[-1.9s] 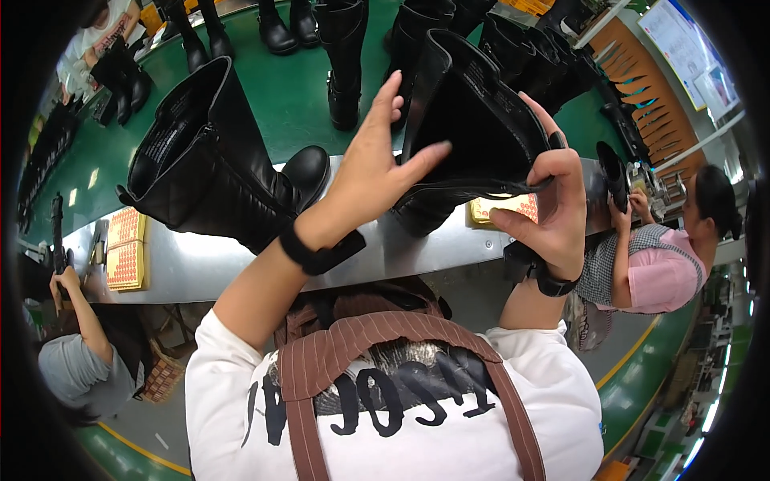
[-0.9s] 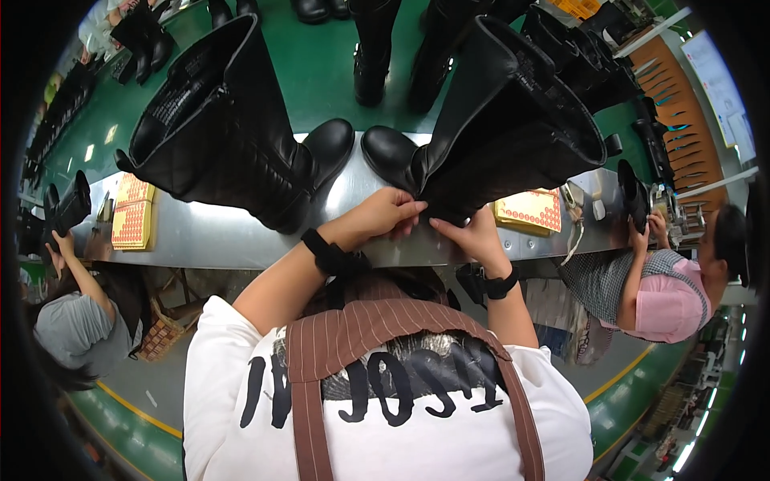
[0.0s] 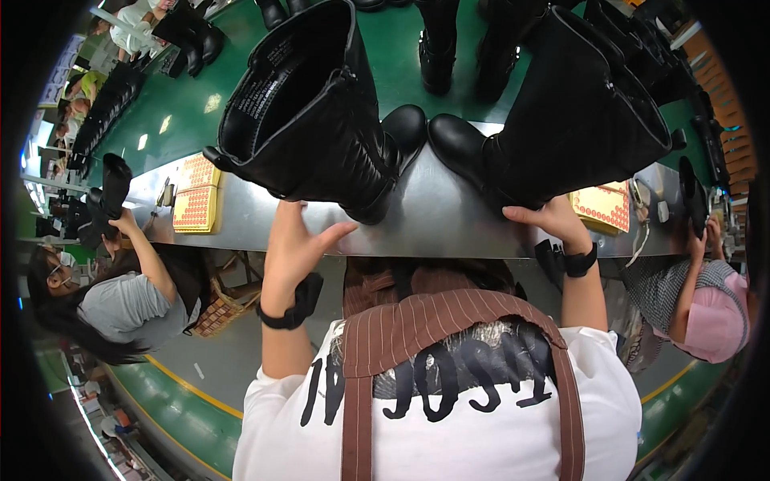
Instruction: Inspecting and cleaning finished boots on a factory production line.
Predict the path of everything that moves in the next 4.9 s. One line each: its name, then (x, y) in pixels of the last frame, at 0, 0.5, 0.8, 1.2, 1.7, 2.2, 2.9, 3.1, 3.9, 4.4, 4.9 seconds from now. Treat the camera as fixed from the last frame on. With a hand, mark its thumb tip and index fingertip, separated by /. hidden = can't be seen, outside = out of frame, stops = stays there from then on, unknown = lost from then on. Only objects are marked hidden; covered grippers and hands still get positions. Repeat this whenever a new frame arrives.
tall black leather boot: (331, 135) (318, 169) (296, 175) (285, 209) (372, 233) (371, 61) (344, 46) (351, 64) (416, 99) (394, 128) (393, 134)
tall black leather boot: (556, 130) (526, 156) (527, 153) (538, 193) (474, 239) (552, 73) (468, 45) (463, 54) (503, 142) (460, 127) (455, 135)
left hand: (353, 222)/(324, 194) (348, 193)/(374, 174) (346, 211)/(373, 187) (385, 206)/(386, 180) (377, 177)/(401, 164) (347, 168)/(387, 154) (329, 169)/(363, 144) (328, 165)/(366, 142) (332, 153)/(388, 138) (350, 164)/(404, 158) (352, 166)/(406, 159)
right hand: (505, 215)/(513, 171) (491, 193)/(467, 177) (491, 202)/(466, 197) (454, 212)/(453, 155) (472, 150)/(440, 150) (511, 156)/(462, 155) (524, 158)/(487, 139) (515, 153)/(481, 138) (478, 174)/(477, 136) (465, 169)/(485, 152) (457, 187)/(482, 159)

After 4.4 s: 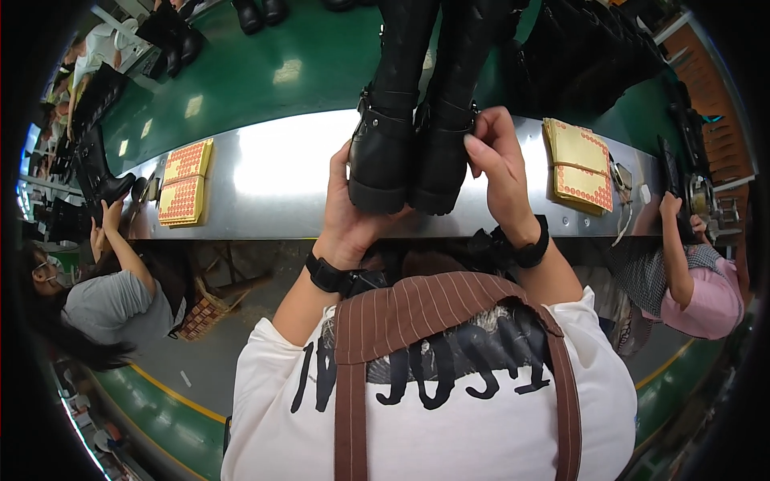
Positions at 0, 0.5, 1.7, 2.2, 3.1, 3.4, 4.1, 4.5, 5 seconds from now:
tall black leather boot: (390, 102) (389, 108) (346, 83) (374, 114) (377, 120) (378, 117) (373, 112) (374, 115) (367, 111)
tall black leather boot: (450, 106) (446, 112) (404, 95) (435, 116) (434, 119) (436, 108) (430, 111) stops
small brown rubber cleaning block: (623, 176) (623, 176) (626, 182) (602, 132) (488, 162) (463, 137) (503, 142) (497, 159) (501, 151)
left hand: (343, 144)/(395, 138) (345, 145)/(398, 138) (364, 169)/(365, 151) (335, 152)/(384, 143) (335, 149)/(385, 138) (338, 149)/(387, 136) (338, 146)/(385, 138) (340, 146)/(387, 139) (334, 145)/(381, 135)
right hand: (457, 142)/(474, 129) (451, 156)/(473, 132) (621, 169)/(635, 178) (596, 138)/(599, 132) (468, 161)/(485, 152) (458, 156)/(479, 137) (471, 154)/(488, 143) (473, 162)/(483, 146) (478, 165)/(494, 158)

